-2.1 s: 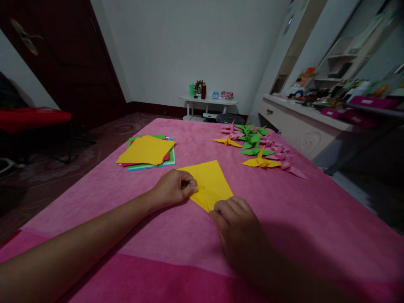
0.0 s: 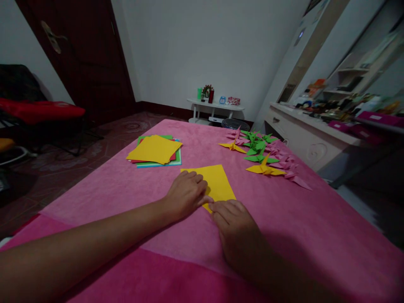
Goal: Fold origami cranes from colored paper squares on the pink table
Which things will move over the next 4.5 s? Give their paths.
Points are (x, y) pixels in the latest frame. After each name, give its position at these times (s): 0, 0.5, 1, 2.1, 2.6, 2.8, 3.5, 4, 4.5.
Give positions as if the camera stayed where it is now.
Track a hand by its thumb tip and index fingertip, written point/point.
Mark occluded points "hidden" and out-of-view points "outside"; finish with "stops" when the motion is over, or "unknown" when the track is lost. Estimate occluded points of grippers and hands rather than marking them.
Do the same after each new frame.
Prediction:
yellow paper square: (212, 185) (209, 183) (207, 185) (224, 184) (234, 192) (236, 192) (238, 199) (236, 197) (232, 194)
left hand: (212, 196)/(202, 191) (189, 181)/(179, 180) (191, 185)/(179, 186) (222, 166)/(217, 171) (243, 170)/(233, 178) (241, 171)/(229, 180) (231, 168)/(215, 174) (229, 170)/(227, 167) (227, 166)/(224, 169)
right hand: (219, 224)/(208, 217) (219, 224)/(208, 216) (214, 214)/(211, 217) (239, 168)/(239, 168) (245, 163)/(243, 168) (248, 166)/(250, 174) (250, 169)/(257, 178) (248, 168)/(253, 177) (248, 164)/(248, 174)

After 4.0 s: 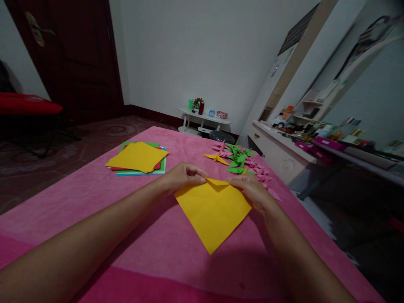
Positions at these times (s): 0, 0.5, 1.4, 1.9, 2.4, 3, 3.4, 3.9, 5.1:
yellow paper square: (213, 208) (210, 205) (210, 197) (210, 198) (210, 202) (208, 209) (208, 209) (209, 214) (207, 209)
left hand: (208, 182)/(208, 178) (207, 178)/(205, 180) (203, 169)/(203, 176) (202, 169)/(201, 177) (202, 164)/(203, 176) (208, 181)/(204, 190) (208, 183)/(204, 189) (211, 185)/(207, 192) (202, 175)/(194, 180)
right hand: (226, 181)/(230, 189) (226, 177)/(226, 186) (227, 183)/(228, 183) (226, 181)/(227, 180) (224, 181)/(226, 182) (221, 182)/(222, 184) (222, 181)/(223, 185) (217, 185)/(220, 189) (222, 189)/(223, 190)

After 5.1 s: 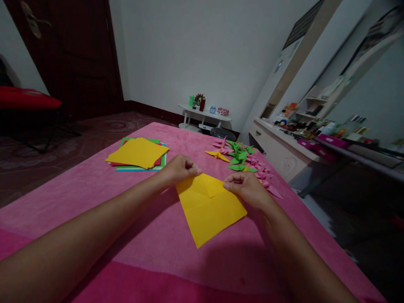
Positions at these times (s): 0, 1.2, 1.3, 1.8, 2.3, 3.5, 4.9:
yellow paper square: (208, 205) (210, 185) (209, 187) (205, 189) (215, 172) (203, 186) (195, 205)
left hand: (203, 171)/(195, 176) (210, 177)/(208, 166) (209, 177)/(208, 167) (205, 169)/(201, 163) (216, 175)/(213, 166) (205, 212)/(205, 207) unknown
right hand: (224, 185)/(225, 186) (219, 181)/(216, 177) (218, 183)/(215, 179) (215, 186)/(213, 183) (223, 177)/(223, 174) (210, 191)/(215, 179) (225, 217)/(210, 211)

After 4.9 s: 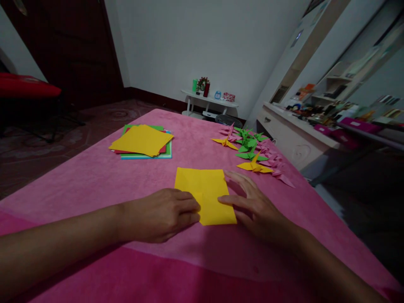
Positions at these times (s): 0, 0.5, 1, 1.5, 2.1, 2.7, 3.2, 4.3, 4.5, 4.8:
yellow paper square: (205, 194) (203, 193) (202, 192) (201, 193) (204, 193) (202, 192) (204, 192) (201, 185) (201, 185) (200, 190)
right hand: (237, 206)/(221, 200) (231, 218)/(221, 213) (219, 209)/(216, 211) (223, 211)/(221, 211) (229, 190)/(221, 192) (226, 190)/(218, 194) (227, 184)/(219, 182) (198, 208)/(190, 201) (200, 204)/(191, 200) (199, 199)/(197, 162)

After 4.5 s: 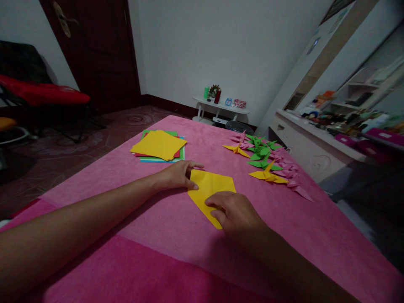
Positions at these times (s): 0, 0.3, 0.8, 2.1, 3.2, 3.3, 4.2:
yellow paper square: (213, 192) (212, 196) (221, 219) (210, 198) (207, 205) stops
left hand: (200, 189)/(205, 169) (199, 200)/(208, 165) (201, 197)/(207, 163) (206, 179)/(205, 178) (209, 177)/(195, 182) (208, 176)/(194, 181) (206, 179)/(194, 185)
right hand: (213, 211)/(204, 206) (211, 205)/(210, 168) (230, 198)/(230, 194) (222, 184)/(220, 177) (221, 179)/(222, 171) (224, 178)/(225, 169) (220, 184)/(221, 180)

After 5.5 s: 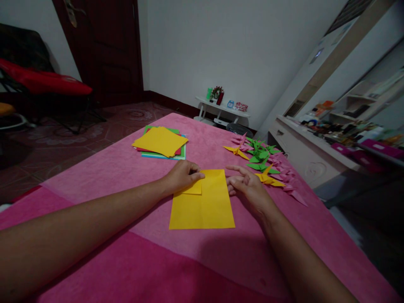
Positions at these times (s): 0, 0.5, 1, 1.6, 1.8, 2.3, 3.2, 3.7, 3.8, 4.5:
yellow paper square: (204, 200) (204, 201) (204, 202) (205, 202) (204, 202) (205, 202) (211, 182) (212, 190) (212, 192) (211, 200)
left hand: (204, 175)/(196, 182) (205, 188)/(203, 182) (204, 198)/(208, 172) (205, 202)/(210, 172) (204, 203)/(209, 173) (204, 200)/(210, 173) (204, 172)/(203, 173) (201, 178)/(202, 176) (198, 180)/(201, 178) (193, 190)/(198, 195)
right hand: (230, 180)/(226, 168) (222, 194)/(217, 189) (222, 196)/(217, 191) (222, 201)/(217, 195) (224, 205)/(219, 199) (222, 201)/(216, 197) (238, 171)/(235, 167) (221, 189)/(222, 179) (222, 188)/(221, 184) (230, 191)/(222, 189)

